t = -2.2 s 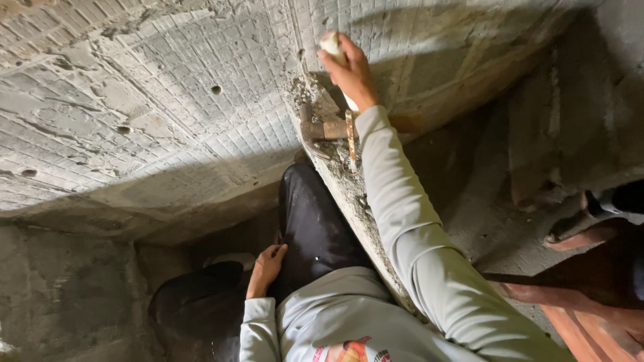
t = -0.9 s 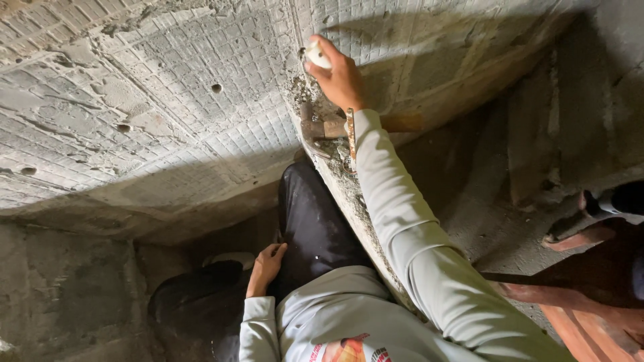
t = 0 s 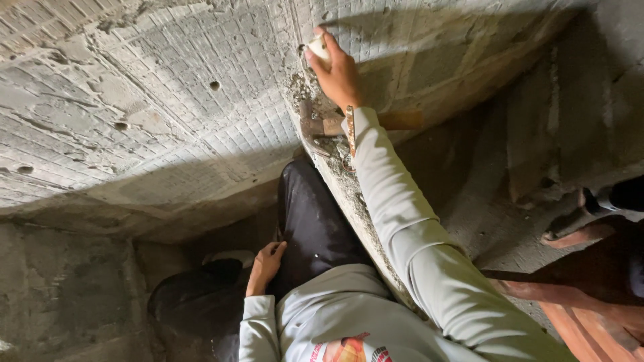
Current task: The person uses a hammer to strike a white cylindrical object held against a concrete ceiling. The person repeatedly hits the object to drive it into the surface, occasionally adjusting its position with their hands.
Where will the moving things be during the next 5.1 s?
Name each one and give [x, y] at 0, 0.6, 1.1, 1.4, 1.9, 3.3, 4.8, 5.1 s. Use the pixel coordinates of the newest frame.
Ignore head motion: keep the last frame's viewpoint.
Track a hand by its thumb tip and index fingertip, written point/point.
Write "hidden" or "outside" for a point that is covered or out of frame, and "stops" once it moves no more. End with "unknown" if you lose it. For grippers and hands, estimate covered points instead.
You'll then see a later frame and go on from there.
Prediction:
right hand: [311, 49]/[315, 26] [316, 45]/[317, 38] [318, 45]/[323, 39] [316, 50]/[318, 34] [318, 49]/[320, 30] [312, 48]/[314, 35] [312, 56]/[318, 39] [314, 53]/[316, 43]

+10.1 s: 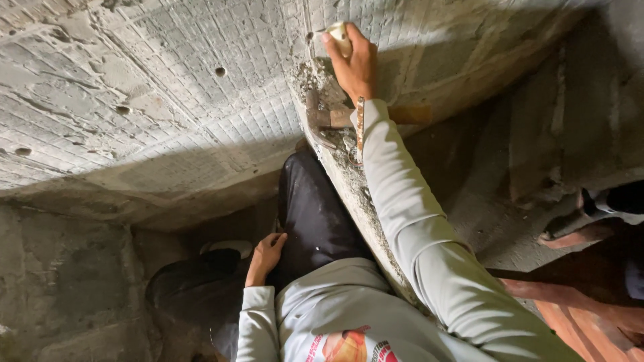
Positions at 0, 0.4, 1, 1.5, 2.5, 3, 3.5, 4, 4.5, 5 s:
white plastic tube with a nail through it: [341, 39] [362, 56] [363, 122] [276, 141] [337, 96] [332, 91] [332, 82] [329, 89] [312, 92] [308, 89]
claw hammer with wooden handle: [343, 119] [343, 119] [343, 119] [343, 119] [371, 123] [439, 119] [400, 87] [421, 85] [401, 108] [342, 82]
left hand: [283, 238]/[281, 237] [281, 234]/[280, 231] [352, 184]/[287, 135] [297, 176]/[280, 157] [331, 119]/[323, 107] [328, 113]/[322, 105] [331, 101]/[329, 97] [325, 109]/[322, 108] [285, 106]/[300, 114] [282, 103]/[296, 115]
right hand: [326, 37]/[330, 37] [353, 15]/[351, 15] [399, 75]/[388, 36] [397, 118]/[386, 83] [400, 131]/[398, 119] [422, 142]/[422, 126] [388, 112]/[399, 93] [397, 112]/[401, 114] [398, 113]/[393, 94] [357, 66]/[363, 64]

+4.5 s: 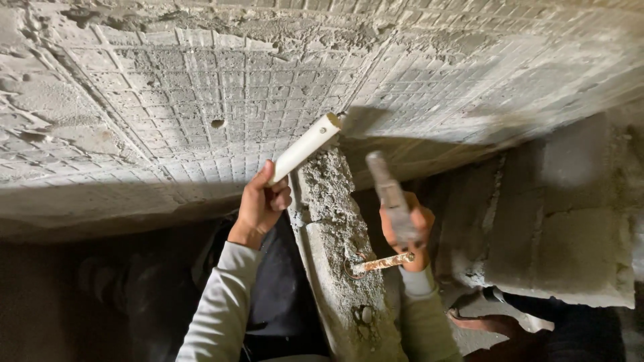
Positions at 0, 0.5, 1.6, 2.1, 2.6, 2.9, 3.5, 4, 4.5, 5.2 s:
white plastic tube with a nail through it: [302, 151] [300, 149] [305, 150] [317, 158] [299, 142] [303, 141] [301, 144] [300, 147] [308, 142] [313, 190]
claw hammer with wooden handle: [399, 211] [378, 209] [380, 193] [441, 211] [407, 163] [364, 180] [361, 158] [362, 163] [397, 171] [417, 212]
left hand: [266, 158]/[280, 169] [265, 156]/[276, 172] [276, 157]/[280, 163] [297, 174]/[296, 179] [265, 158]/[281, 177] [270, 157]/[285, 173] [275, 154]/[287, 169] [274, 157]/[284, 170] [284, 161]/[288, 171] [295, 202]/[292, 199]
right hand: [385, 202]/[389, 186] [386, 176]/[395, 179] [394, 203]/[402, 180] [402, 194]/[401, 213] [384, 181]/[399, 174] [378, 182]/[388, 156] [380, 170]/[390, 148] [385, 168]/[390, 142] [388, 175]/[406, 173] [393, 226]/[401, 220]

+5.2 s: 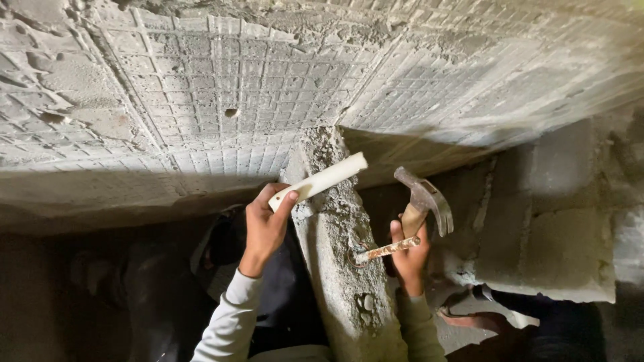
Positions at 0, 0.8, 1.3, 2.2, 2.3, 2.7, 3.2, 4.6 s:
white plastic tube with a nail through it: [318, 182] [336, 152] [334, 147] [344, 161] [347, 157] [349, 160] [341, 167] [350, 162]
claw hammer with wooden handle: [419, 206] [429, 176] [420, 165] [443, 177] [439, 186] [402, 188] [376, 193] [429, 174]
left hand: [300, 193]/[297, 191] [327, 177]/[325, 181] [321, 171]/[326, 180] [342, 184]/[322, 179] [340, 184]/[323, 180] [344, 191]/[324, 183] [345, 189]/[319, 177] [348, 190]/[339, 175]
right hand: [393, 221]/[402, 215] [402, 198]/[430, 177] [390, 186]/[438, 165] [405, 191]/[420, 177] [390, 194]/[406, 185] [363, 187]/[370, 189] [350, 196]/[360, 195] [415, 195]/[423, 172]

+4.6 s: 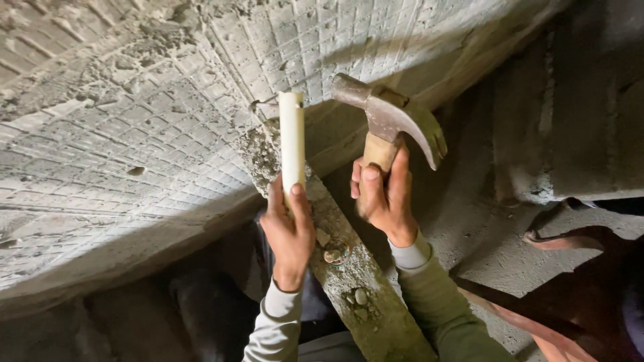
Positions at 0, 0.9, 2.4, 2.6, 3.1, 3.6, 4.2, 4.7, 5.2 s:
claw hammer with wooden handle: [385, 133] [355, 135] [399, 147] [356, 144] [364, 128] [362, 140] [419, 149] [371, 141] [368, 130]
left hand: [295, 185]/[292, 167] [298, 186]/[294, 169] [291, 186]/[304, 177] [292, 188]/[304, 177] [293, 189]/[303, 178] [295, 187]/[304, 176] [289, 183]/[294, 169] [287, 181]/[296, 171] [292, 180]/[291, 168]
right hand: [372, 167]/[381, 132] [348, 161]/[350, 141] [401, 164]/[380, 159] [346, 169]/[353, 168] [354, 160]/[358, 144] [343, 161]/[351, 161] [405, 169]/[403, 152] [350, 159]/[352, 138] [349, 157]/[365, 153]

